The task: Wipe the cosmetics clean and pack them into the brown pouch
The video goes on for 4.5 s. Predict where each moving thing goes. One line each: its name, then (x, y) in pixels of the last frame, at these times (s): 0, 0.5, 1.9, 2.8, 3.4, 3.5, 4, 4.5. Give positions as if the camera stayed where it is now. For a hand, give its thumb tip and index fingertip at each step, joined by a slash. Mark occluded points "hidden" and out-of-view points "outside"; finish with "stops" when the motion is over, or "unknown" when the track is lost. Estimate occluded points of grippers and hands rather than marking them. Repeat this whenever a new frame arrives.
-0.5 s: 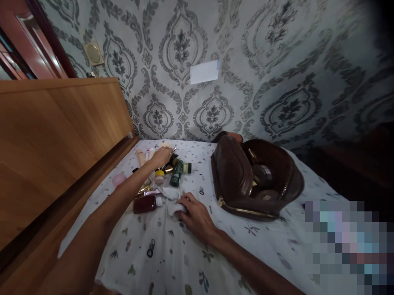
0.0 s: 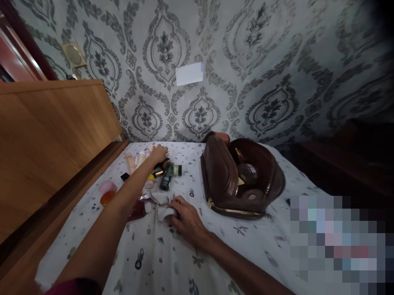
left hand: (168, 157)/(166, 153) (165, 159)/(162, 156) (159, 169)/(168, 162) (177, 174)/(182, 164) (184, 178)/(188, 167) (184, 178)/(187, 168) (175, 183)/(172, 170) (169, 177)/(168, 172)

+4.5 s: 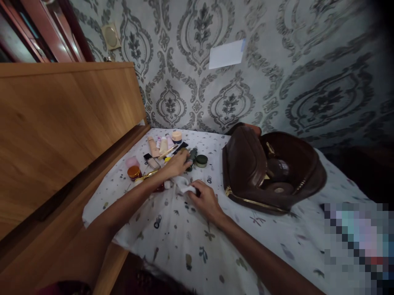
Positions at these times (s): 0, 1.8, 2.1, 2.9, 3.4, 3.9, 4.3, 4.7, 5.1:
white tissue: (183, 186) (192, 190) (190, 188) (196, 194) (200, 200) (200, 200) hidden hidden hidden
beige foundation bottle: (153, 163) (153, 163) (153, 163) (195, 198) (214, 204) (214, 206) (211, 208) stops
black bottle cap: (148, 157) (148, 157) (148, 157) (183, 190) (181, 191) (190, 198) (189, 195) (193, 199) (200, 202)
right hand: (189, 191)/(189, 192) (182, 194)/(181, 189) (184, 192)/(183, 186) (187, 205)/(188, 196) (202, 205)/(209, 204) (199, 211)/(209, 209) (198, 212)/(207, 211) (200, 216)/(200, 205) (200, 214)/(202, 206)

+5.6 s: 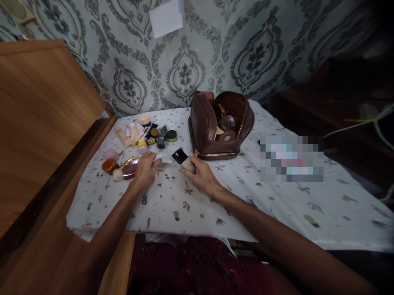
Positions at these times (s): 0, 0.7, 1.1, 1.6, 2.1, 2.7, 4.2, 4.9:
white tissue: (161, 164) (159, 158) (180, 165) (176, 163) (163, 160) (170, 167) (171, 166) (167, 164)
beige foundation bottle: (188, 165) (188, 166) (189, 170) (186, 171) (185, 170) (182, 175) hidden (184, 173)
black bottle cap: (180, 156) (179, 157) (177, 159) (175, 160) (173, 162) hidden hidden (179, 156)
left hand: (160, 160)/(160, 162) (156, 161)/(158, 163) (170, 172)/(178, 165) (178, 164)/(175, 169) (164, 156)/(162, 151) (171, 160)/(171, 162) (175, 162)/(173, 154) (168, 158)/(169, 157)
right hand: (184, 169)/(184, 166) (184, 170)/(182, 164) (184, 172)/(181, 163) (182, 174)/(179, 167) (179, 174)/(177, 163) (175, 179)/(176, 174) unknown

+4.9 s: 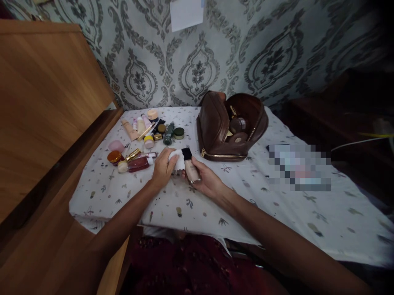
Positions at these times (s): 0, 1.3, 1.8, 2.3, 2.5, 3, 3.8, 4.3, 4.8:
white tissue: (177, 159) (200, 181) (187, 164) (201, 182) (200, 181) (184, 165) (190, 170) (198, 180) (191, 174)
beige foundation bottle: (191, 170) (197, 164) (194, 175) (198, 164) (198, 164) (194, 172) (198, 174) (199, 163) (199, 163)
black bottle cap: (187, 153) (192, 152) (190, 155) (193, 151) (193, 151) (189, 154) (187, 155) (194, 150) (198, 149)
left hand: (177, 154)/(177, 154) (196, 183)/(208, 173) (183, 163)/(188, 152) (196, 182)/(208, 175) (195, 181)/(207, 174) (181, 162)/(185, 151) (185, 169)/(192, 160) (194, 180)/(202, 174) (195, 177)/(193, 167)
right hand: (188, 156)/(187, 161) (195, 151)/(192, 161) (189, 157)/(187, 159) (196, 152)/(193, 160) (197, 152)/(192, 158) (190, 157)/(190, 158) (191, 157)/(190, 160) (197, 151)/(194, 156) (199, 150)/(197, 155)

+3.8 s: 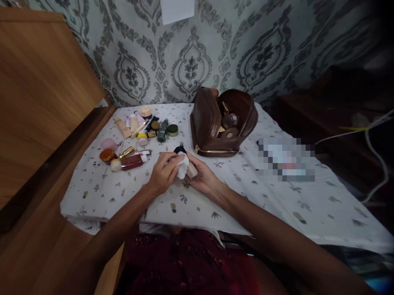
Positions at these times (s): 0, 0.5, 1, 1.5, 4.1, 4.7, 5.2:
white tissue: (183, 166) (191, 175) (184, 170) (177, 174) hidden hidden hidden
beige foundation bottle: (191, 170) (193, 159) (192, 159) (187, 155) (232, 111) stops
black bottle cap: (180, 151) (187, 146) (191, 144) (197, 148) hidden hidden (239, 118)
left hand: (179, 165)/(185, 156) (187, 176)/(195, 169) (188, 173)/(186, 163) (177, 158)/(182, 158) unknown
right hand: (184, 153)/(184, 156) (190, 147)/(187, 152) (192, 146)/(190, 151) (186, 158)/(196, 147) (244, 121)/(240, 121) (244, 116)/(237, 121) (246, 106)/(244, 111)

